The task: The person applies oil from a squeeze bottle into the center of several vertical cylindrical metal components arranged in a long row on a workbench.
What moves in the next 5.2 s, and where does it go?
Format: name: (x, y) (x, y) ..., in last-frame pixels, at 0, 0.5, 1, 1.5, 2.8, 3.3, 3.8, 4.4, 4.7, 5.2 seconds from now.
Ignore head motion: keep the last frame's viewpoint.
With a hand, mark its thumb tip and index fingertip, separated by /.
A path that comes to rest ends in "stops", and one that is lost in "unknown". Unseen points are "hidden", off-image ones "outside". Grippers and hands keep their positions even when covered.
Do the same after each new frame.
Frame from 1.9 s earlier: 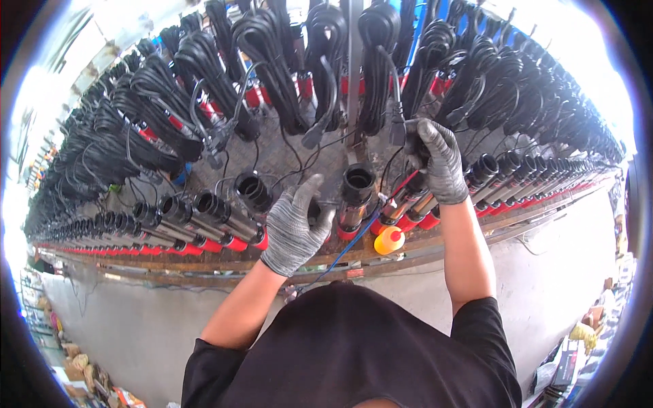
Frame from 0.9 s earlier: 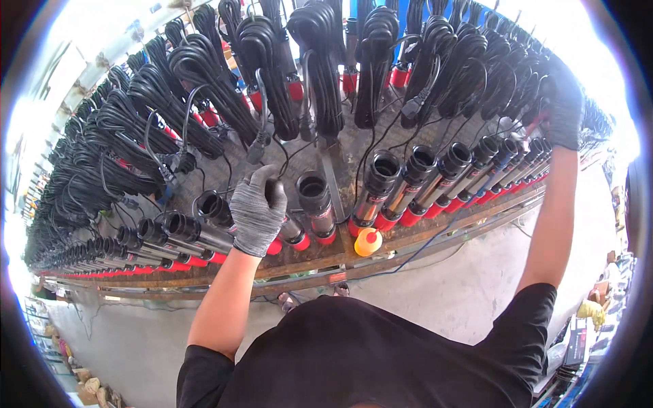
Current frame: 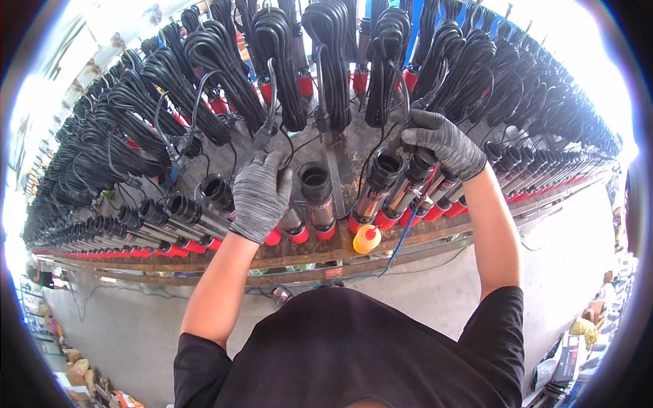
steel pump cylinder with black top and red base: (319, 201) (323, 209) (323, 213) (327, 215) (325, 237) (327, 236) (325, 239) (333, 252) (335, 248) (340, 246)
red and blue test lead: (421, 199) (417, 201) (414, 200) (414, 199) (409, 193) (406, 191) (406, 194) (414, 202) stops
black power plug on cord: (410, 122) (421, 126) (422, 125) (426, 126) hidden hidden hidden (434, 123) (435, 113) (436, 124)
left hand: (288, 170)/(283, 154) (340, 163)/(336, 156) (336, 163)/(335, 156) (337, 169)/(340, 161) (328, 241)/(328, 237) (332, 247)/(331, 242) (332, 257)/(336, 246) (350, 250)/(335, 209) (349, 244)/(333, 204) (352, 246)/(338, 204)
right hand: (406, 131)/(393, 122) (426, 125)/(410, 124) (422, 130)/(409, 119) (424, 132)/(411, 124) (427, 131)/(419, 130) (433, 129)/(415, 127) (425, 129)/(415, 126) (437, 125)/(427, 120) (438, 114)/(427, 114) (438, 120)/(426, 118)

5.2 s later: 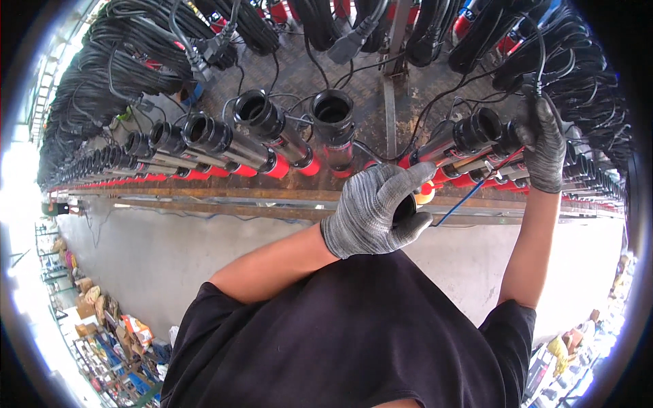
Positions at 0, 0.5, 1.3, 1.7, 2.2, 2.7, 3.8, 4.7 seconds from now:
steel pump cylinder with black top and red base: (404, 204) (407, 196) (404, 142) (394, 145) (390, 154) (437, 188) hidden hidden
steel pump cylinder with black top and red base: (452, 143) (452, 143) (452, 143) (452, 143) (452, 143) (458, 155) (465, 146) (458, 157)
red and blue test lead: (490, 175) (490, 174) (525, 192) (517, 156) (508, 137) (540, 168) (530, 166) (523, 173)
black power plug on cord: hidden hidden hidden hidden (512, 54) (564, 106) (569, 110) (562, 124)
left hand: (426, 214)/(429, 162) (426, 209)/(431, 159) (431, 134)/(427, 98) (425, 124)/(419, 90) (392, 119)/(388, 91) (482, 115)/(488, 95) (488, 111)/(492, 102) (485, 117)/(480, 114)
right hand: (541, 99)/(525, 88) (538, 101)/(524, 94) (539, 123)/(536, 114) (529, 70)/(526, 71) (521, 56)/(508, 54) (564, 120)/(558, 110) (567, 110)/(561, 97) (480, 208)/(481, 190)

